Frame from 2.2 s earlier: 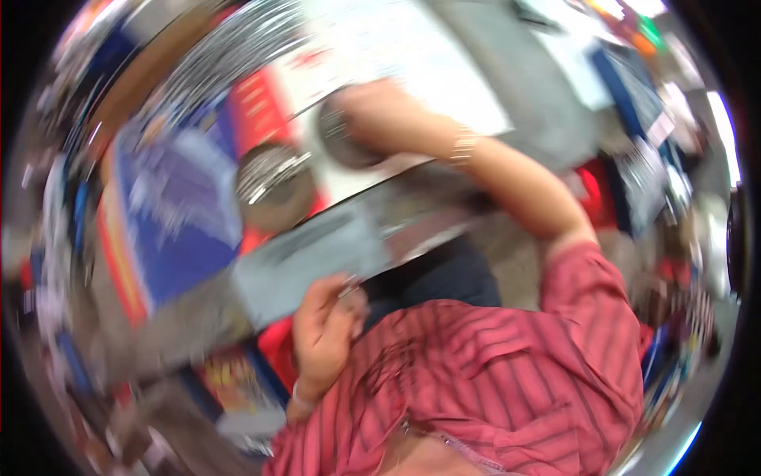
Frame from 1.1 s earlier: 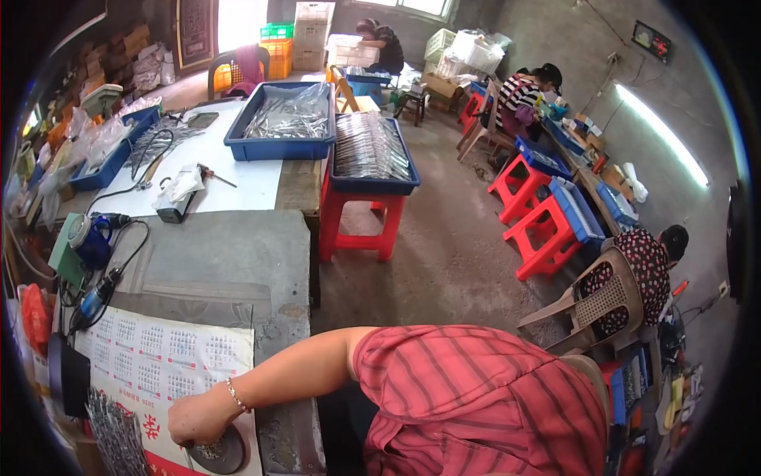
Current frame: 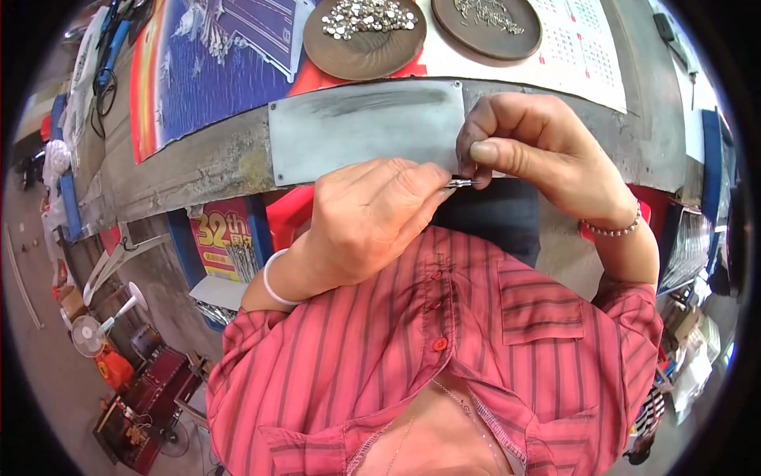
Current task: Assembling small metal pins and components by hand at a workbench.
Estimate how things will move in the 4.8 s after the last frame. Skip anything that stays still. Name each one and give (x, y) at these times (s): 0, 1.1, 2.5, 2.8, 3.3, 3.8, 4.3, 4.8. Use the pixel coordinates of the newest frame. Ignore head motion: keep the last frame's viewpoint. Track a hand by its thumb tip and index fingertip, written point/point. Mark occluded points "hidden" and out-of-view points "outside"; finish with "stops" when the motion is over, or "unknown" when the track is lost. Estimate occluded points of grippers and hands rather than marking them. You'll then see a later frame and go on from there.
slim metal drafting compass: (455, 183) (439, 186) (414, 192) (396, 203) (370, 185) (372, 178) (403, 145) (451, 156)
left hand: (432, 190)/(441, 172) (421, 198)/(426, 184) (404, 194)/(417, 181) (389, 212)/(394, 190) (362, 192)/(366, 173) (365, 189)/(367, 168) (390, 164)/(400, 134) (437, 180)/(450, 145)
right hand: (476, 149)/(475, 159) (459, 216)/(470, 197) (514, 129)/(524, 117) (474, 55)/(477, 44) (387, 46)/(377, 41) (388, 81)/(388, 70) (441, 182)/(443, 167) (452, 170)/(465, 162)

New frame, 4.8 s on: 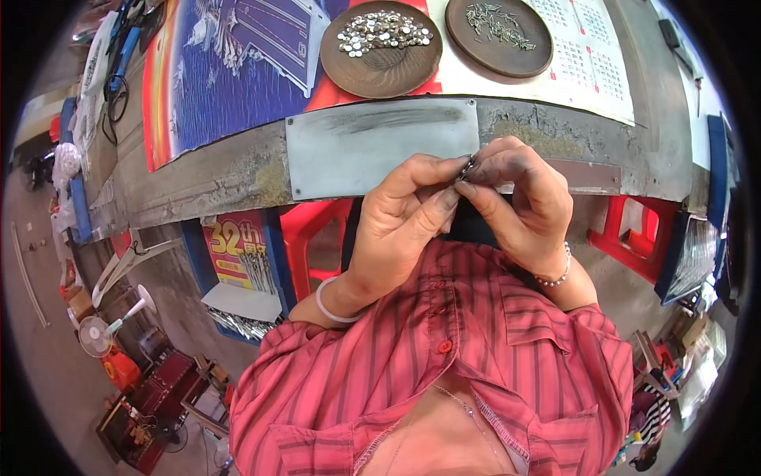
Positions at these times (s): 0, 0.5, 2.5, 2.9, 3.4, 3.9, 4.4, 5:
slim metal drafting compass: (464, 173) (470, 195) (446, 203) (410, 143) (420, 119) (382, 121) (423, 117) (420, 176)
left hand: (451, 196)/(463, 161) (458, 221)/(463, 189) (431, 200)/(447, 174) (409, 159)/(418, 133) (413, 133)/(436, 117) (354, 138)/(388, 122) (391, 133)/(413, 118) (412, 206)/(417, 162)
right hand: (465, 186)/(477, 178) (466, 202)/(483, 184) (544, 151)/(568, 133) (553, 132)/(554, 134) (543, 133)/(552, 138) (536, 133)/(546, 139) (512, 148)/(521, 149) (414, 188)/(427, 181)

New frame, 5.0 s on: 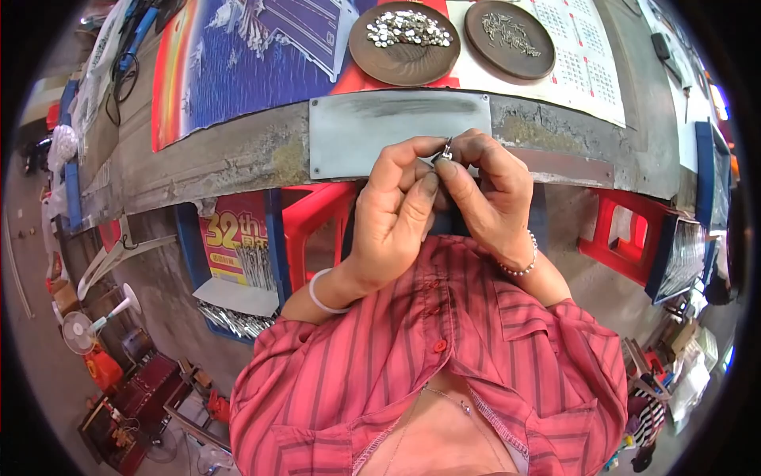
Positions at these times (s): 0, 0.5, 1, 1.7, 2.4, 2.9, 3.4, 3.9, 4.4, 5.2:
slim metal drafting compass: (445, 156) (463, 185) (457, 181) (456, 177) (451, 177) (445, 170) (447, 190) (446, 197) (419, 187) (286, 212)
left hand: (437, 183)/(442, 144) (449, 212)/(448, 176) (446, 205)/(447, 172) (448, 196)/(446, 158) (439, 202)/(441, 168) (438, 202)/(436, 173) (429, 215)/(432, 177) (429, 222)/(435, 187) (415, 208)/(411, 172) (290, 227)/(286, 212)
right hand: (438, 167)/(450, 162) (464, 176)/(463, 179) (466, 167)/(464, 181) (482, 161)/(468, 169) (456, 176)/(452, 176) (451, 181)/(453, 179) (433, 195)/(450, 185) (435, 202)/(447, 197) (436, 196)/(438, 189) (411, 205)/(411, 193)

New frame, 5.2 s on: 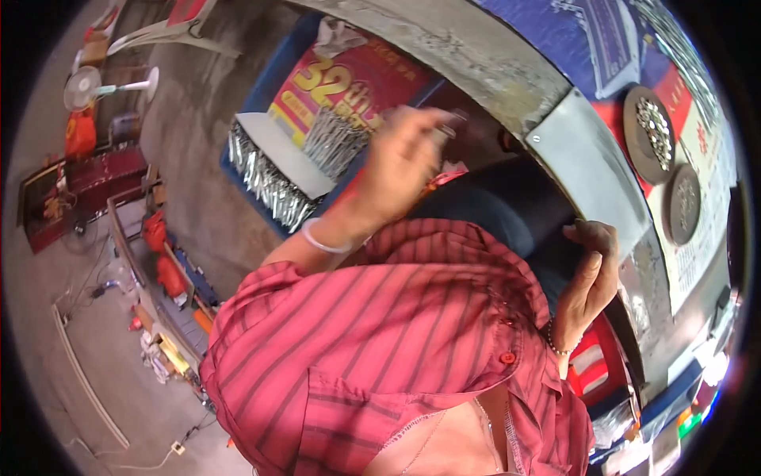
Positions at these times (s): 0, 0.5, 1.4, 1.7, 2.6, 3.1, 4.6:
slim metal drafting compass: (444, 129) (329, 144) hidden hidden hidden hidden hidden
slim metal drafting compass: hidden hidden (686, 159) (678, 135) (615, 223) (624, 236) (619, 244)
left hand: (433, 144)/(443, 128) (328, 152)/(328, 145) (678, 135)/(682, 130) (670, 119)/(666, 105) (579, 217)/(577, 207) (583, 234)/(587, 222) (609, 245)/(618, 235)
right hand: (596, 247)/(580, 230) (550, 250)/(567, 220) (645, 277)/(650, 278) (647, 275)/(651, 277) unknown

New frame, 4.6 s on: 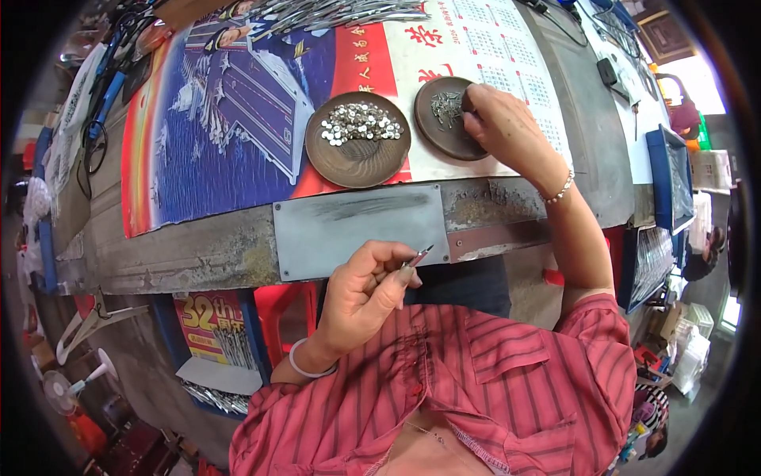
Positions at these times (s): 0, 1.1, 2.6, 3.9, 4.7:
slim metal drafting compass: (415, 259) (446, 296) (356, 259) (348, 243) (402, 253)
left hand: (402, 276)/(409, 253) (432, 300)/(427, 292) (346, 269)/(350, 253) (339, 252)/(344, 236) (394, 269)/(401, 242)
right hand: (471, 115)/(481, 107) (448, 283)/(454, 289) (421, 155)/(412, 148) (390, 190)/(385, 180) (436, 270)/(437, 254)

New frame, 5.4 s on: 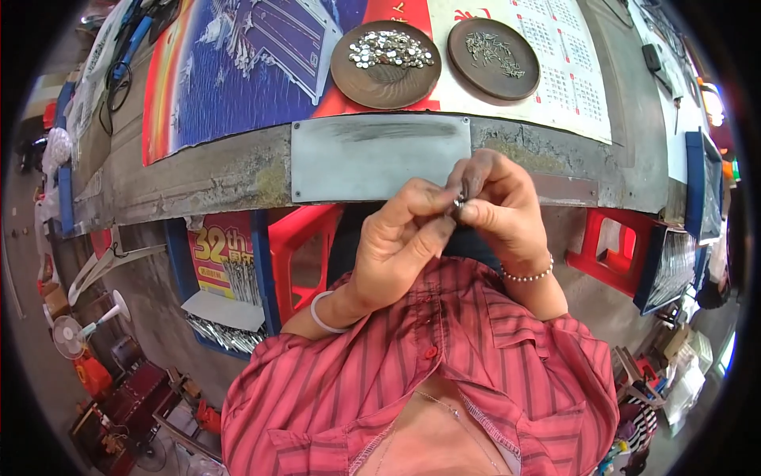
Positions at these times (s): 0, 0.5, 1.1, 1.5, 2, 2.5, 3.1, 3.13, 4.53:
slim metal drafting compass: (458, 203) (439, 194) (448, 204) (421, 204) (431, 202) (410, 149) (389, 141) (386, 140) (444, 179)
left hand: (445, 226)/(454, 192) (429, 222)/(434, 192) (433, 224)/(437, 199) (422, 220)/(424, 200) (418, 207)/(429, 190) (399, 157)/(416, 140) (366, 151)/(392, 141) (359, 151)/(386, 139) (434, 208)/(441, 169)
right hand: (460, 211)/(472, 196) (434, 201)/(453, 195) (482, 137)/(495, 137) (424, 191)/(491, 139) (486, 141)/(532, 116) (519, 157)/(531, 155) (512, 155)/(521, 156) (511, 155)/(521, 156) (435, 188)/(449, 184)

